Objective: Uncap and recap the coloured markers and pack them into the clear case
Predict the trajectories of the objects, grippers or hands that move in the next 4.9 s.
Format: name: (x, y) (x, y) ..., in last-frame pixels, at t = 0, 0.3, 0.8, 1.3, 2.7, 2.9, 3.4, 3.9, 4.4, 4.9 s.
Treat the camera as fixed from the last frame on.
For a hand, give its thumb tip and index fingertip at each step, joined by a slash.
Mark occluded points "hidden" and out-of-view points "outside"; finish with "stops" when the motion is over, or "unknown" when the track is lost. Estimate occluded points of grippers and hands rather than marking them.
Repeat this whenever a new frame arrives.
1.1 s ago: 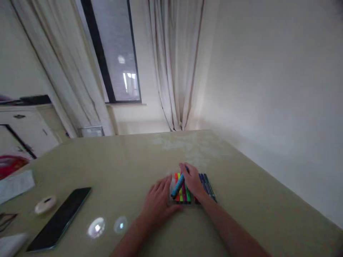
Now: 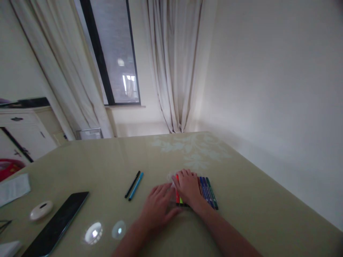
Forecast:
orange marker: (177, 190) (179, 189) (176, 191) (143, 173) (134, 182) stops
yellow marker: (181, 200) (182, 200) (178, 194) (145, 175) (138, 184) stops
magenta marker: (183, 194) (183, 194) (183, 194) (183, 194) (184, 188) (176, 187) (159, 186) (136, 184) stops
bright green marker: (187, 196) (187, 196) (187, 196) (187, 196) (188, 189) (178, 189) (144, 177) (140, 185) stops
left hand: (178, 207)/(175, 187) (179, 209)/(176, 192) (178, 202)/(174, 182) (138, 183)/(142, 172) (176, 206)/(174, 182) (172, 195)/(173, 180) (139, 182)/(141, 174) (174, 206)/(173, 191) (174, 211)/(174, 191) (172, 208)/(173, 191)
right hand: (174, 176)/(176, 177) (174, 173)/(177, 177) (180, 170)/(182, 181) (183, 172)/(181, 176) (187, 165)/(190, 177) (174, 175)/(174, 184) (187, 169)/(187, 176) (182, 172)/(183, 177) (181, 172)/(183, 176) (184, 169)/(187, 172)

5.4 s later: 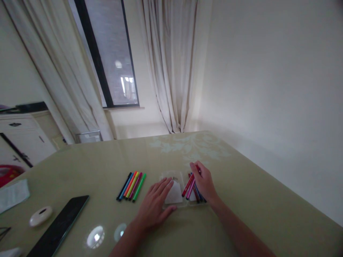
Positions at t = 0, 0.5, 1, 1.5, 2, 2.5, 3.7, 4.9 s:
black marker: (124, 186) (124, 186) (119, 186) stops
red marker: (188, 185) (150, 176) (145, 179) (139, 183) (133, 186) stops
pink marker: (191, 188) (152, 177) (147, 179) (142, 182) (135, 186) stops
brown marker: (196, 190) (196, 190) (196, 190) (196, 190) (196, 190) (196, 190) (163, 180) (138, 189)
dark blue marker: (198, 192) (198, 192) (198, 192) (198, 192) (198, 192) (198, 192) (165, 182) (141, 191)
left hand: (175, 207)/(175, 183) (144, 188)/(150, 176) (138, 181)/(135, 174) (136, 182)/(136, 172) (174, 208)/(177, 191) (175, 208)/(177, 192) (154, 190)/(161, 178) (174, 207)/(175, 194)
right hand: (191, 163)/(193, 173) (187, 166)/(186, 168) (188, 172)/(187, 174) (187, 172)/(188, 175) (187, 173)/(188, 175) (186, 173)/(188, 175) (183, 169)/(180, 175) (193, 165)/(196, 176)

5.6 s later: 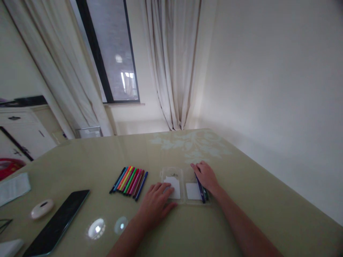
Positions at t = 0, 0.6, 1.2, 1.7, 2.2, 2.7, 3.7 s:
clear plastic marker case: (185, 186) (185, 186) (185, 186) (185, 186) (185, 186) (184, 187) (200, 178)
dark green marker: (206, 193) (206, 192) (207, 191) (186, 189) (177, 200) (150, 178) hidden
dark purple marker: (200, 188) (203, 191) (204, 190) (185, 190) (179, 200) (152, 179) hidden
right hand: (192, 164)/(196, 173) (192, 162)/(198, 171) (193, 161)/(204, 174) (191, 160)/(192, 177) (180, 171)/(183, 185) (181, 180)/(180, 173) (197, 172)/(193, 165)

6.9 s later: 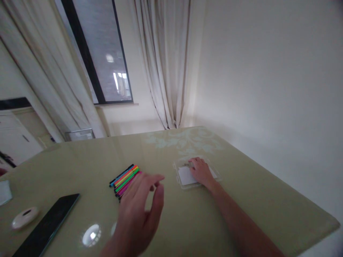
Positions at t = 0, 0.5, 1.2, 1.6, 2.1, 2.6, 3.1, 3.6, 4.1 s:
clear plastic marker case: (197, 173) (207, 174) stops
dark blue marker: hidden hidden hidden (132, 188) (132, 188) (132, 188) (132, 188) (132, 188) (138, 181)
dark green marker: hidden hidden hidden (134, 191) (142, 183) (155, 191) (148, 190) (154, 195) (153, 195)
dark purple marker: hidden (147, 182) (146, 183) (155, 190) (156, 197) stops
dark purple marker cap: hidden (152, 180) (171, 172) (175, 171) stops
right hand: (194, 167)/(189, 162) (192, 164)/(188, 159) (171, 174)/(166, 174) (178, 172)/(174, 172) (175, 171)/(172, 170) (162, 190)/(157, 188) (179, 172)/(176, 171) (178, 173)/(176, 174) (176, 174)/(172, 173)

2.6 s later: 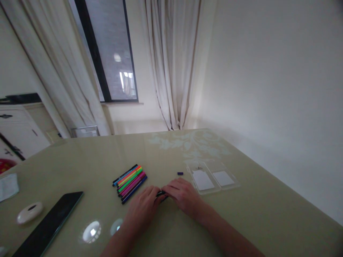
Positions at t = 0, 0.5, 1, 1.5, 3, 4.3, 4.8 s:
brown marker: (133, 187) (133, 187) (133, 187) (133, 187) (133, 187) (158, 189) (151, 194)
dark blue marker: (135, 190) (135, 190) (135, 190) (142, 182) (153, 192) hidden hidden
dark green marker: (159, 194) (153, 192) (159, 199) stops
left hand: (162, 194)/(161, 196) (153, 191)/(153, 188) (163, 198)/(165, 193) (141, 187)/(140, 187) (158, 192)/(156, 186) (160, 193)/(162, 192) (158, 192)/(150, 198)
right hand: (165, 193)/(161, 190) (183, 175)/(180, 174) (182, 176)/(180, 177) (180, 177)/(176, 175) (186, 170)/(181, 169) (163, 192)/(161, 188) (170, 184)/(169, 185)

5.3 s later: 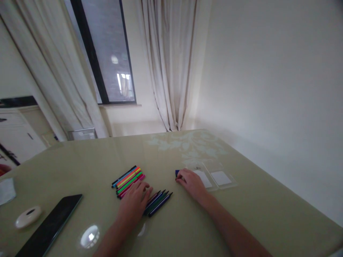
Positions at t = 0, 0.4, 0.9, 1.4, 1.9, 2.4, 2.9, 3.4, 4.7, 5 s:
bright green marker: (130, 183) (130, 183) (130, 183) (130, 183) (130, 183) (130, 183) (130, 183) (130, 183) (151, 185) (160, 188)
red marker: (130, 186) (130, 186) (130, 186) (130, 186) (130, 186) (130, 186) (157, 185) (146, 192) (152, 196) hidden
pink marker: (141, 178) (139, 182) (157, 194) (140, 190) (142, 189) (145, 196) (145, 196) (145, 196) (145, 196) hidden
red marker cap: hidden hidden hidden hidden hidden hidden (166, 182) (169, 186) (178, 168) (178, 168)
left hand: (149, 188)/(149, 190) (137, 185)/(135, 187) (161, 196)/(158, 197) (150, 188)/(141, 195) (144, 186)/(145, 189) (133, 185)/(133, 185) (151, 186)/(152, 186) (153, 191)/(148, 186) (149, 186)/(153, 185) (163, 198)/(159, 192)
right hand: (179, 178)/(178, 179) (178, 175)/(177, 177) (162, 195)/(159, 191) (173, 179)/(171, 178) (178, 179)/(176, 180) (178, 178)/(177, 179) (166, 187)/(164, 177) (169, 186)/(165, 182) (165, 187)/(162, 179) (162, 196)/(158, 192)

